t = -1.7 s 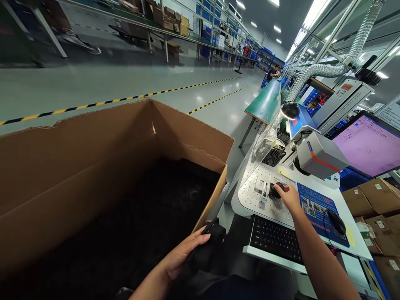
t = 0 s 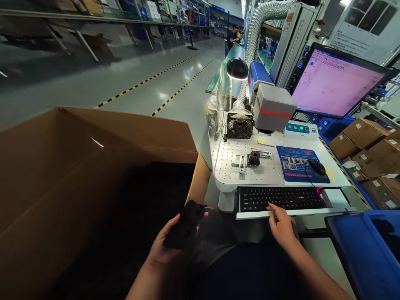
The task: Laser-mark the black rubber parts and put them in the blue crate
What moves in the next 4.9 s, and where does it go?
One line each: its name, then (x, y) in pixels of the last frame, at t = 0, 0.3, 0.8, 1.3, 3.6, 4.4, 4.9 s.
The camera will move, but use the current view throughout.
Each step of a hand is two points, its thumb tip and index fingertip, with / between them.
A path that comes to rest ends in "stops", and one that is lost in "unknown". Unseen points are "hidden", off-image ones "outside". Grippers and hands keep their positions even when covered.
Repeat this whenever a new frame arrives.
black rubber part: (254, 158) (254, 158) (254, 158) (254, 158) outside hidden hidden
black rubber part: (193, 214) (192, 213) (191, 213) (190, 213) hidden (267, 238) (254, 193)
black rubber part: (178, 235) (177, 234) (177, 235) (176, 234) hidden (243, 259) (194, 253)
right hand: (273, 214)/(268, 204) (273, 213)/(270, 200) (272, 210)/(269, 198) (272, 195)/(270, 186) outside (287, 251)/(273, 230) (257, 199)/(256, 183)

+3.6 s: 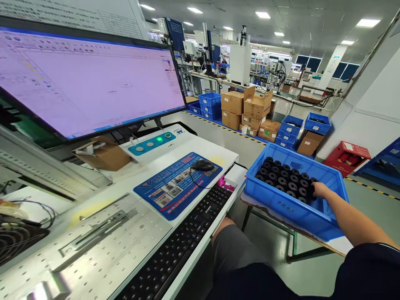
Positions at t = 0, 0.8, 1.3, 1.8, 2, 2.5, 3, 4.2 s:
black rubber part: hidden outside outside outside outside outside (48, 299) outside
right hand: (316, 192)/(312, 190) outside outside outside/(51, 292) outside/(51, 283) outside/(78, 267) (71, 297)/(84, 262) outside/(142, 299)

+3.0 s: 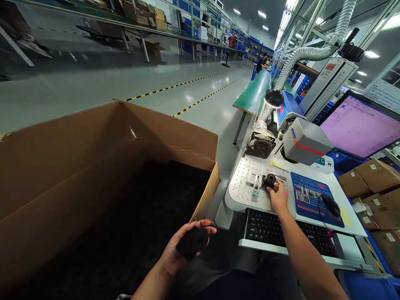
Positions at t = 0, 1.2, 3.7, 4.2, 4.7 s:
black rubber part: (193, 242) (210, 233) hidden (260, 272) (242, 280)
right hand: (269, 188)/(275, 180) (286, 240)/(284, 226) unknown

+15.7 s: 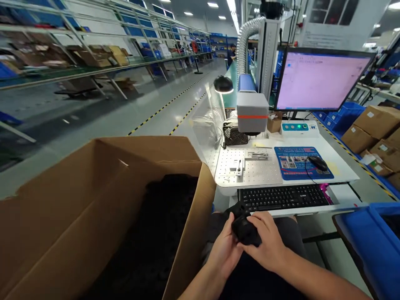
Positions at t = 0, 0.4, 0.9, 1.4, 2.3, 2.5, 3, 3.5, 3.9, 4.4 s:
black rubber part: (246, 231) (252, 173) (245, 160) (247, 161) stops
black rubber part: (238, 212) (189, 210) (184, 212) (184, 212) (186, 210) (181, 207) stops
left hand: (236, 214)/(245, 213) (187, 212)/(198, 209) (179, 213)/(192, 209) (180, 213)/(191, 210) (178, 211)/(192, 206) (173, 211)/(188, 204) (177, 211)/(190, 204) (176, 211)/(191, 204) (177, 209)/(192, 203) (172, 210)/(190, 204)
right hand: (244, 243)/(248, 220) (253, 178)/(254, 166) (248, 165)/(245, 154) (249, 167)/(253, 158) (268, 193)/(265, 187) (270, 208)/(266, 203) (256, 177)/(256, 169) (255, 176)/(257, 166) (271, 208)/(263, 201) (270, 197)/(265, 191)

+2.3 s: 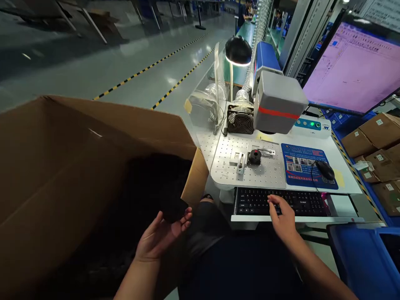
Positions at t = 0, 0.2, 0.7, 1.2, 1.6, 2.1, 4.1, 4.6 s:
black rubber part: (254, 157) (254, 157) (254, 157) (254, 157) (254, 157) (254, 157) outside hidden
black rubber part: (174, 208) (168, 205) (171, 208) (172, 209) (172, 207) (170, 206) hidden (241, 208)
right hand: (273, 203)/(270, 196) (273, 220)/(269, 213) (261, 180)/(261, 171) (260, 180)/(263, 167) (272, 218)/(265, 209) (274, 207)/(270, 199) outside unknown

